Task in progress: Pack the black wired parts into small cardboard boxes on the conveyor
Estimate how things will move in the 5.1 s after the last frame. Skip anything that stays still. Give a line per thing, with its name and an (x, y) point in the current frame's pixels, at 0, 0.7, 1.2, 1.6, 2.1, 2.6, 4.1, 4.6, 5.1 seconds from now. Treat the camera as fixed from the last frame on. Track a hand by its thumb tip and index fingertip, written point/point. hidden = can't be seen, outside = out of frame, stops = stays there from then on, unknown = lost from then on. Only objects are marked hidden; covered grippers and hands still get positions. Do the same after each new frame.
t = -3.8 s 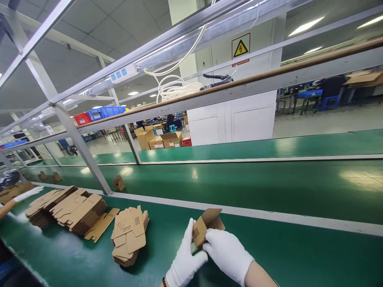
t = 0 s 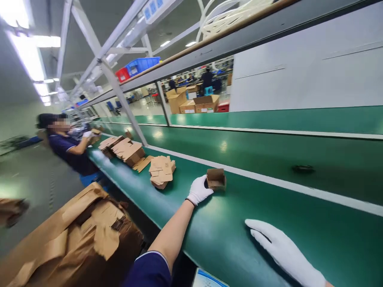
left hand: (212, 189)/(211, 181) (213, 192)/(213, 176) (211, 192)/(211, 179) (212, 194)/(211, 177) (212, 194)/(212, 178) (212, 191)/(207, 173) (238, 231)/(249, 221) (239, 233)/(249, 224) unknown
right hand: (249, 228)/(243, 223) (252, 219)/(246, 215) (251, 220)/(244, 215) (253, 219)/(244, 215) (250, 220)/(243, 214) (249, 220)/(243, 214) (252, 223)/(241, 214) (327, 209)/(317, 198) outside

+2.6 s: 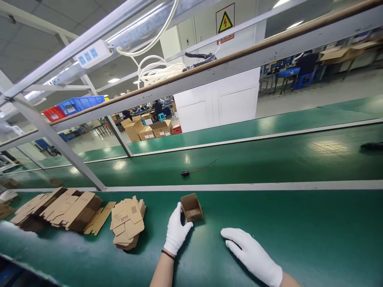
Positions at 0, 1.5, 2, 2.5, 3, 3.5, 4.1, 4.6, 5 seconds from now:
black wired part: (372, 147) (372, 147) (372, 147) (295, 149) (282, 152) hidden hidden hidden hidden
left hand: (188, 220)/(178, 201) (223, 258)/(227, 240) (224, 260)/(228, 243) unknown
right hand: (226, 239)/(220, 234) (230, 240)/(219, 234) (264, 199)/(256, 192) (294, 159)/(292, 153) (267, 164)/(268, 159) (232, 234)/(225, 225) (218, 220)/(217, 221) (215, 247)/(213, 250) (218, 238)/(217, 242)

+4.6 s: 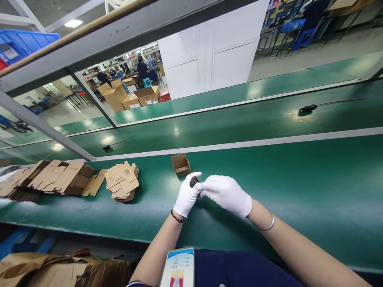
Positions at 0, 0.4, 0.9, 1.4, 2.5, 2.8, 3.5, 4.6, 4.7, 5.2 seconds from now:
small brown cardboard box: (181, 165) (181, 165) (181, 165) (181, 165) (178, 167) (177, 166) (177, 160) (169, 127) stops
black wired part: (194, 183) (201, 191) (192, 186) (182, 179) (169, 169) hidden hidden (170, 132) stops
small brown cardboard box: (122, 179) (122, 179) (122, 179) (122, 179) (122, 179) (122, 179) (122, 179) (189, 176) (193, 178) (186, 181)
left hand: (204, 181)/(200, 173) (211, 199)/(207, 179) (197, 182)/(197, 181) (195, 182)/(192, 176) (188, 176)/(166, 161) (184, 173)/(175, 158) (172, 172)/(161, 159) (183, 172)/(181, 162) (182, 172)/(182, 165) (166, 165)/(171, 170)
right hand: (201, 189)/(199, 191) (204, 183)/(203, 186) (197, 186)/(194, 186) (188, 194)/(187, 185) (181, 164)/(180, 165) (183, 168)/(183, 168) (181, 171)/(180, 170) (181, 156)/(181, 145) (187, 156)/(183, 151) (190, 160)/(182, 157)

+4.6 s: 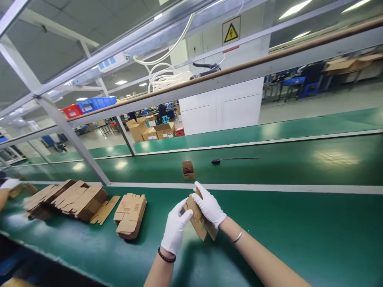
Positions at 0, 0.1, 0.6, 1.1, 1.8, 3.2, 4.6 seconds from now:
small brown cardboard box: (200, 216) (204, 219) (197, 222) (200, 214) (202, 214) (194, 207) (194, 207)
black wired part: hidden hidden hidden (369, 180) (369, 180) (369, 180) (221, 219)
left hand: (194, 209)/(192, 198) (193, 209)/(193, 201) (177, 198)/(182, 205) (194, 201)/(197, 201) (197, 211)/(198, 205) (193, 218)/(177, 195) (237, 233)/(226, 206)
right hand: (193, 192)/(193, 180) (198, 192)/(195, 186) (202, 197)/(194, 193) (202, 201)/(198, 203) (205, 205)/(197, 202) (235, 172)/(234, 177) (222, 197)/(219, 198)

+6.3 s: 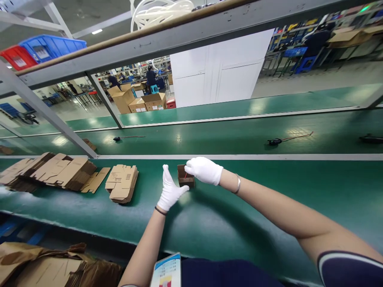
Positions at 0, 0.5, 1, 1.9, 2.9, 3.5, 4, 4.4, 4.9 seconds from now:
small brown cardboard box: (186, 176) (185, 174) (184, 172) (185, 172) (184, 166) (171, 153) (149, 136) stops
black wired part: (188, 170) (180, 178) (181, 178) (186, 176) hidden (172, 157) (153, 140) stops
small brown cardboard box: (121, 181) (121, 181) (121, 181) (121, 181) (121, 181) (121, 181) (125, 175) (190, 179) (184, 182)
right hand: (188, 171)/(190, 172) (185, 179)/(186, 179) (186, 180)/(186, 180) (191, 181)/(189, 179) (187, 185)/(184, 181) (182, 164)/(184, 165) (165, 156)/(164, 147) (185, 156)/(181, 154) (192, 162)/(182, 161)

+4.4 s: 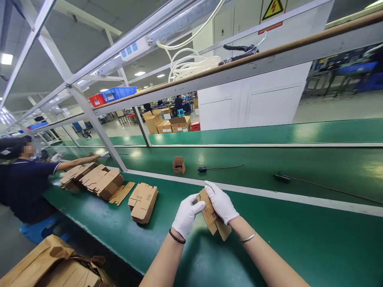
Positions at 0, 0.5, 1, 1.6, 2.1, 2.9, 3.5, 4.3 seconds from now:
small brown cardboard box: (213, 213) (207, 216) (210, 214) (202, 203) (208, 205) (196, 203) stops
black wired part: (282, 177) (282, 177) (282, 177) (282, 177) (282, 177) (207, 170) (230, 215) (220, 218)
left hand: (205, 200)/(205, 194) (188, 190)/(192, 196) (206, 200)/(206, 199) (214, 215)/(190, 191) (207, 215)/(189, 192) (212, 206)/(207, 193) (240, 225)/(232, 205) (234, 225)/(226, 202)
right hand: (208, 184)/(203, 181) (215, 194)/(205, 190) (215, 202)/(211, 199) (226, 201)/(218, 192) (201, 220)/(202, 219) (213, 174)/(213, 175) (229, 202)/(229, 200) (219, 209)/(221, 205)

